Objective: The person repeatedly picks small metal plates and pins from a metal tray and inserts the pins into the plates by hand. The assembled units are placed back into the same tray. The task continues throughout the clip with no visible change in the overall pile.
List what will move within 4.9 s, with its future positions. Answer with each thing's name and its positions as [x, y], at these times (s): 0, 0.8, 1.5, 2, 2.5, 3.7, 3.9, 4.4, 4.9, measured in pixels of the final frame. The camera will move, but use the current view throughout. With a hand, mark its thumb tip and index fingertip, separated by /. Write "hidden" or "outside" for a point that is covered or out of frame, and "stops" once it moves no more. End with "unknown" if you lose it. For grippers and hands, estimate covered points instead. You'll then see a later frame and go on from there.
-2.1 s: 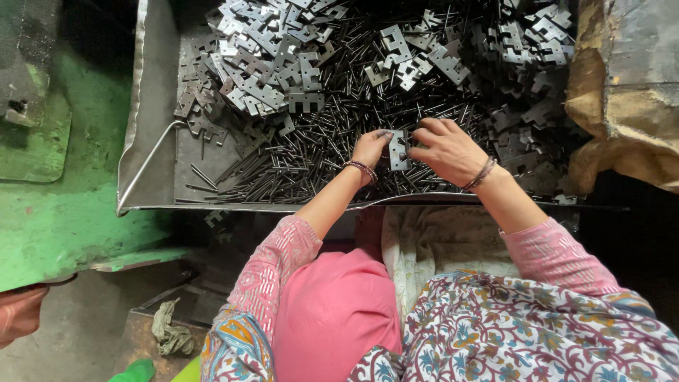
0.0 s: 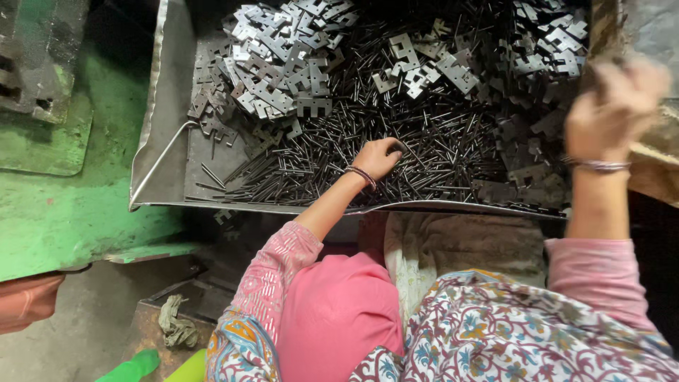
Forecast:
notched metal hinge plate: hidden [367, 109] [418, 141] [401, 136] [404, 142] [411, 142] [394, 152] [385, 149] [388, 147]
notched metal hinge plate: hidden hidden hidden hidden hidden [503, 124] [507, 118] [494, 125] [399, 144]
left hand: [398, 149]/[400, 145] [348, 118]/[357, 111] [409, 149]/[413, 143] [401, 144]/[402, 135] [388, 155]/[396, 149] [404, 151]/[407, 141] [397, 151]/[396, 143] [393, 151]/[389, 142] [379, 126]/[390, 140]

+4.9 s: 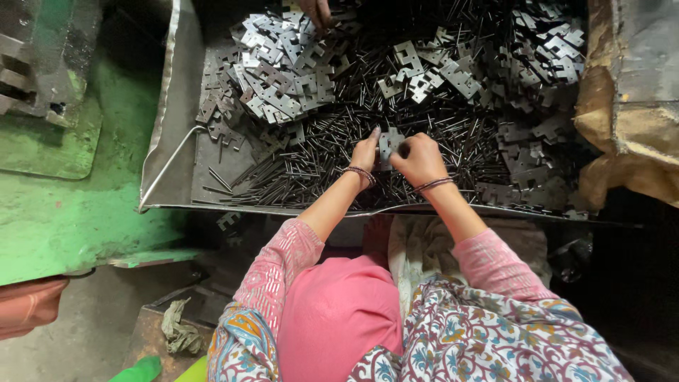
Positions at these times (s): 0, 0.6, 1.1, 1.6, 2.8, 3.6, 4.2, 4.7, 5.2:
notched metal hinge plate: [386, 149] [392, 142] [660, 47] [668, 71] outside hidden hidden hidden hidden
notched metal hinge plate: hidden hidden hidden [316, 83] hidden [380, 149] [411, 153] [402, 139] [389, 154]
notched metal hinge plate: hidden hidden hidden hidden hidden [496, 128] [503, 132] [485, 136] [455, 140]
left hand: [378, 129]/[388, 142] [393, 143]/[398, 141] [334, 112]/[334, 98] [319, 102]/[320, 92] [396, 169]/[395, 163] [392, 146]/[388, 147] [403, 152]/[407, 150] [403, 148]/[401, 142] [396, 149]/[396, 144]
right hand: [398, 153]/[405, 149] [393, 158]/[402, 133] [626, 84]/[644, 53] [647, 99]/[648, 78] [448, 176]/[447, 164] [507, 134]/[509, 122] [510, 141]/[515, 131] [488, 140]/[494, 135] [446, 151]/[449, 130]

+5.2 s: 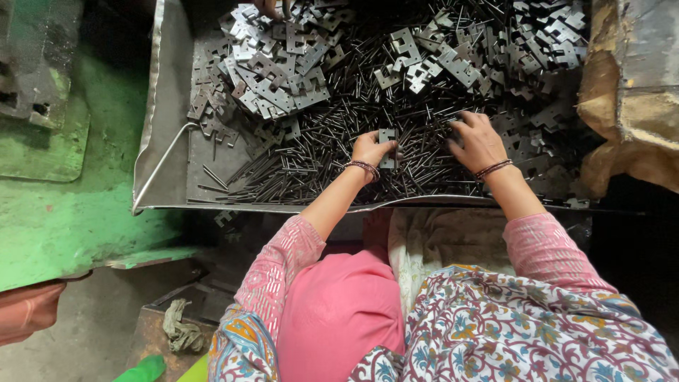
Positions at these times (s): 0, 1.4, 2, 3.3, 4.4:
notched metal hinge plate: [387, 149] [390, 149] [398, 138] hidden hidden
notched metal hinge plate: [454, 133] [399, 151] [404, 147] hidden hidden
left hand: [394, 143]/[395, 138] [387, 122]/[399, 139] [398, 135]/[404, 131] [386, 145]/[385, 139] [315, 128]/[319, 109]
right hand: [446, 144]/[448, 123] [400, 171]/[396, 126] [400, 160]/[409, 136] unknown

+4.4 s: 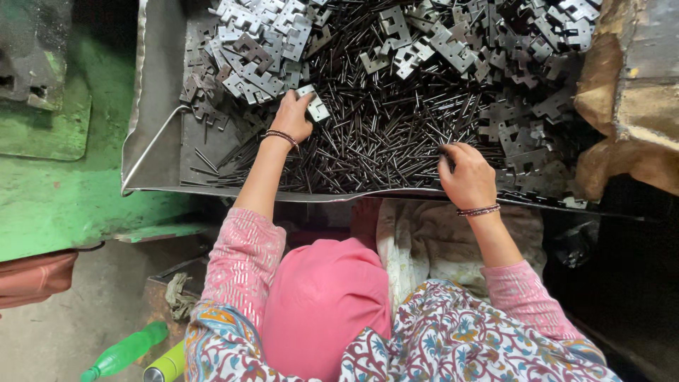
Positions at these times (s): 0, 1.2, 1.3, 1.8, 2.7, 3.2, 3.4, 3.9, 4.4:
notched metal hinge plate: [313, 103] [399, 109] [399, 117] [399, 131] [398, 129] [401, 132] [404, 133] [401, 137] [403, 123]
notched metal hinge plate: hidden hidden hidden hidden [501, 110] [498, 108] [475, 115] [406, 139] [410, 135]
left hand: [306, 116]/[310, 95] [396, 122]/[398, 115] [401, 121]/[403, 120] [397, 130]/[402, 124] [395, 126]/[403, 118] [397, 125]/[406, 123] [397, 121]/[409, 127] [394, 117]/[407, 128] [404, 132]/[410, 126]
right hand: [442, 157]/[442, 147] [444, 155]/[445, 146] [438, 153]/[440, 146] [410, 145]/[420, 150] [493, 122]/[513, 116] [491, 115]/[501, 101] [454, 131]/[451, 113] [420, 136]/[403, 118] [404, 145]/[410, 122]

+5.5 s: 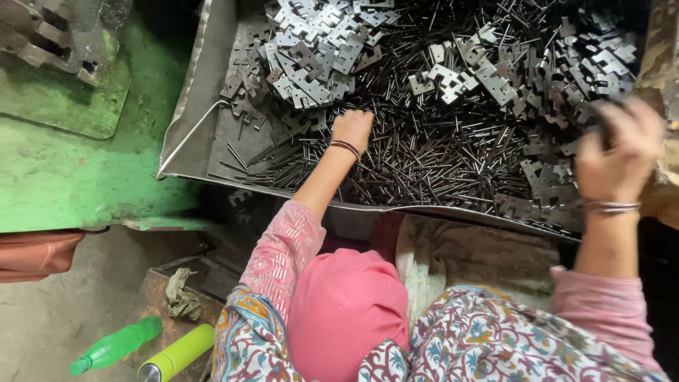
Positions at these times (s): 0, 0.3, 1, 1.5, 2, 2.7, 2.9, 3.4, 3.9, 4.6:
notched metal hinge plate: [348, 124] [346, 120] hidden hidden [431, 147] [430, 155] [428, 156] [429, 154] [419, 153] [431, 147]
notched metal hinge plate: hidden hidden hidden hidden hidden hidden [531, 162] [530, 156] [489, 156] [435, 157]
left hand: [362, 127]/[366, 122] [342, 126]/[337, 117] [424, 161]/[425, 160] [423, 165]/[429, 157] [436, 154]/[436, 153] [429, 146]/[435, 146] [430, 147]/[436, 147] [430, 145]/[436, 145] [425, 134]/[433, 147] [432, 149]/[436, 145]
right hand: [604, 128]/[607, 106] [484, 172]/[485, 160] [481, 170]/[480, 159] [483, 170]/[483, 158] [435, 180]/[448, 135] [493, 156]/[508, 132] [530, 173]/[543, 167] [527, 167]/[532, 162] [437, 168]/[425, 162] [431, 169]/[444, 144]

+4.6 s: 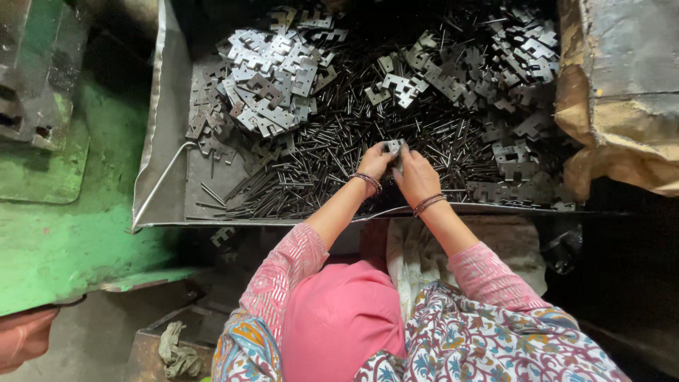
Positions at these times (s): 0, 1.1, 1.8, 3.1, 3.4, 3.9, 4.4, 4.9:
notched metal hinge plate: hidden hidden [287, 97] [372, 125] [380, 152] [388, 146] [377, 149] [379, 141]
left hand: [397, 150]/[400, 146] [355, 139]/[355, 133] [298, 104]/[300, 95] [379, 133]/[380, 126] [391, 144]/[388, 138] [393, 156]/[390, 145] [380, 141]/[381, 131] [390, 150]/[385, 126]
right hand: [398, 169]/[405, 144] [530, 117]/[532, 101] [458, 164]/[458, 152] [460, 162]/[459, 153] [477, 157]/[476, 147] [505, 169]/[517, 164] [510, 168]/[517, 164] [514, 159]/[526, 146]

